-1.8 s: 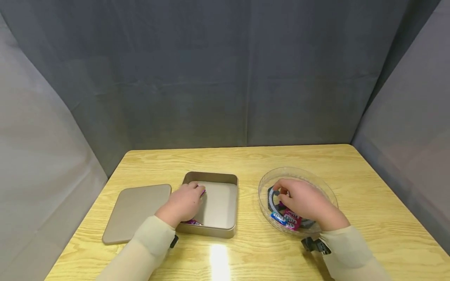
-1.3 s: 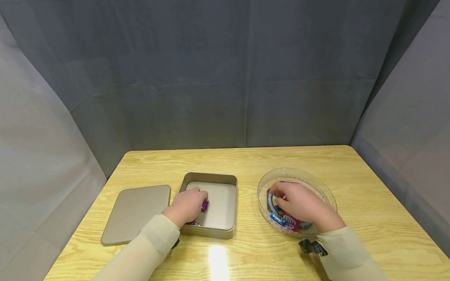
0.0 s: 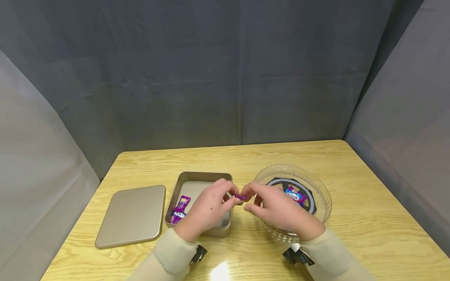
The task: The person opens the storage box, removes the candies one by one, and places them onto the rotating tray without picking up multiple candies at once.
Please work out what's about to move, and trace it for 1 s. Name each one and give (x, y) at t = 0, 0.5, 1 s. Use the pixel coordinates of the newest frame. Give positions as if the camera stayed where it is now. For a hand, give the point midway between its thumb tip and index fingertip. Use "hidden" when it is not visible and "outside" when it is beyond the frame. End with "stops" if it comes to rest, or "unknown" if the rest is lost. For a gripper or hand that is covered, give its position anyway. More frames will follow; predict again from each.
purple wrapped candy: (240, 197) (250, 199) (280, 193)
right hand: (249, 199) (255, 197) (286, 187)

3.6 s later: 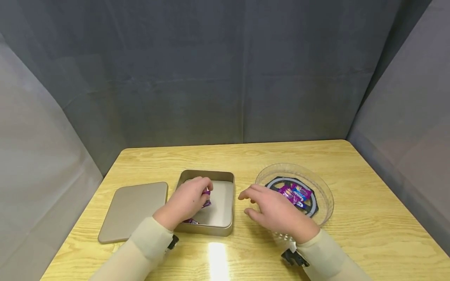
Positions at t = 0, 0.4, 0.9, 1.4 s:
purple wrapped candy: (207, 199) (231, 201) (243, 202) (249, 200)
left hand: (217, 192) (231, 195) (242, 198) (248, 199)
right hand: (248, 203) (246, 201) (248, 202) (257, 200)

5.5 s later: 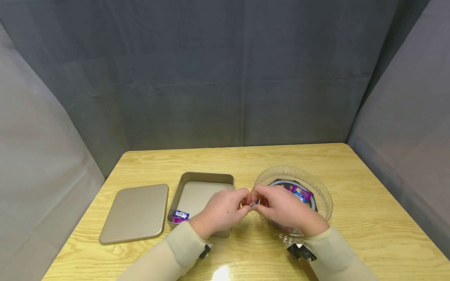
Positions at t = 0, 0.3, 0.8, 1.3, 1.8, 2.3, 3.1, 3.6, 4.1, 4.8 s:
blue wrapped candy: (254, 204) (255, 203) (283, 189) (294, 190) hidden hidden hidden hidden hidden hidden
purple candy with blue and white label: (181, 215) (181, 215) (181, 215) (181, 215) hidden hidden hidden hidden (229, 203) (249, 209)
left hand: (256, 204) (256, 203) (249, 202) (243, 201) (223, 203) (199, 208) (200, 207) (216, 197) (237, 197) (254, 205)
right hand: (258, 203) (259, 202) (288, 188) (297, 186) (289, 186) (286, 188) (285, 188) (279, 189) (262, 197) (254, 209)

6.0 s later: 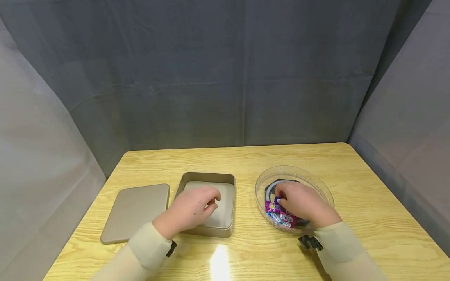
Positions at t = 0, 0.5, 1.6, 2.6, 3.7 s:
purple wrapped candy: hidden hidden hidden (207, 215) (262, 194)
left hand: (225, 201) (207, 216) (209, 215) (225, 196) (259, 190)
right hand: (283, 198) (278, 197) (276, 196) (257, 205) (268, 194)

